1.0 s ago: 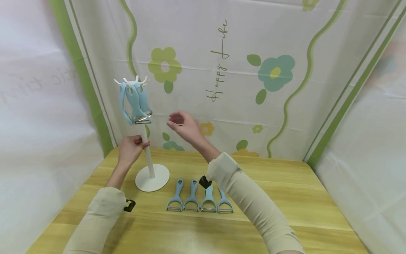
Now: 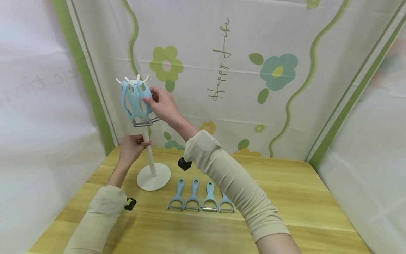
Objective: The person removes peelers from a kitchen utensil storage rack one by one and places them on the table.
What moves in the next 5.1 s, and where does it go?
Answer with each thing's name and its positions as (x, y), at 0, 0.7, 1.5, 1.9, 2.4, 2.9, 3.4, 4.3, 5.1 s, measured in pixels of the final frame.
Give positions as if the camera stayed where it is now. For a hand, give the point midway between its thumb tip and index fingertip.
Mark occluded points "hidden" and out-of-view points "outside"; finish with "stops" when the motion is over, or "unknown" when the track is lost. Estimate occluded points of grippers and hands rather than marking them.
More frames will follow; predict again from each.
light blue peeler: (147, 103) (158, 97) (178, 130) (192, 138) (204, 151) (216, 160) (226, 169) (242, 187) (242, 195)
right hand: (142, 97) (153, 93) (174, 127) (188, 135) (201, 148) (213, 158) (225, 168) (242, 181) (242, 188)

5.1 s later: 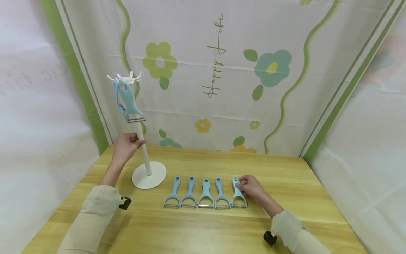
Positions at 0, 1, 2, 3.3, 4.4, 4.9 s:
right hand: (237, 185) (239, 178) (215, 150) (162, 122) (126, 99) (123, 96)

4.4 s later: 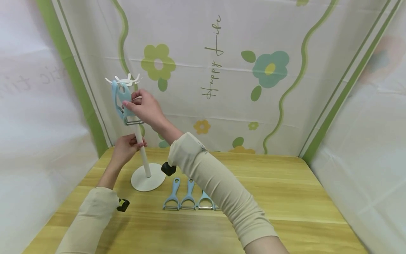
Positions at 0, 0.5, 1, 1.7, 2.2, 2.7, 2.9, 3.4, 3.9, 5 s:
pale teal peeler: (128, 104) (127, 103) (143, 102) (181, 124) (202, 138) (215, 148) (219, 153) (229, 165) (242, 175) (253, 189)
right hand: (124, 101) (121, 98) (138, 99) (178, 121) (199, 135) (213, 146) (218, 151) (229, 162) (243, 172) (255, 187)

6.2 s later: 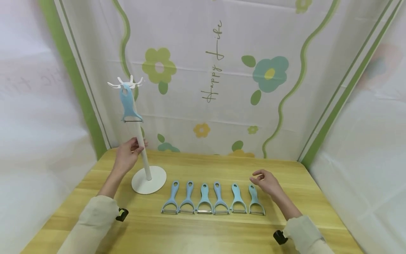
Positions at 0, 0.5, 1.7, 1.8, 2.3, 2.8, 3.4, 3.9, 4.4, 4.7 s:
sky blue peeler: (129, 104) (129, 104) (129, 104) (129, 104) (129, 104) (129, 104) (132, 106) (131, 103) (136, 102) (154, 113)
right hand: (253, 178) (237, 167) (187, 144) (183, 142) (165, 131) (144, 115) (127, 106) (125, 103) (131, 103) (148, 113)

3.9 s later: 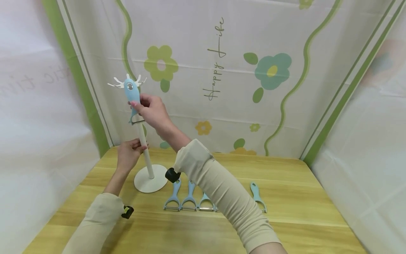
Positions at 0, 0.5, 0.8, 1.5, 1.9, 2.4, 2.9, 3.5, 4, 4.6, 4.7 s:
sky blue peeler: (134, 102) (140, 100) (157, 111) (187, 132) (199, 142) (211, 153) (228, 161) (248, 173) (264, 184) (275, 191) (275, 192)
right hand: (127, 102) (134, 101) (151, 112) (182, 134) (195, 143) (208, 154) (225, 162) (247, 173) (264, 182) (277, 189) (279, 190)

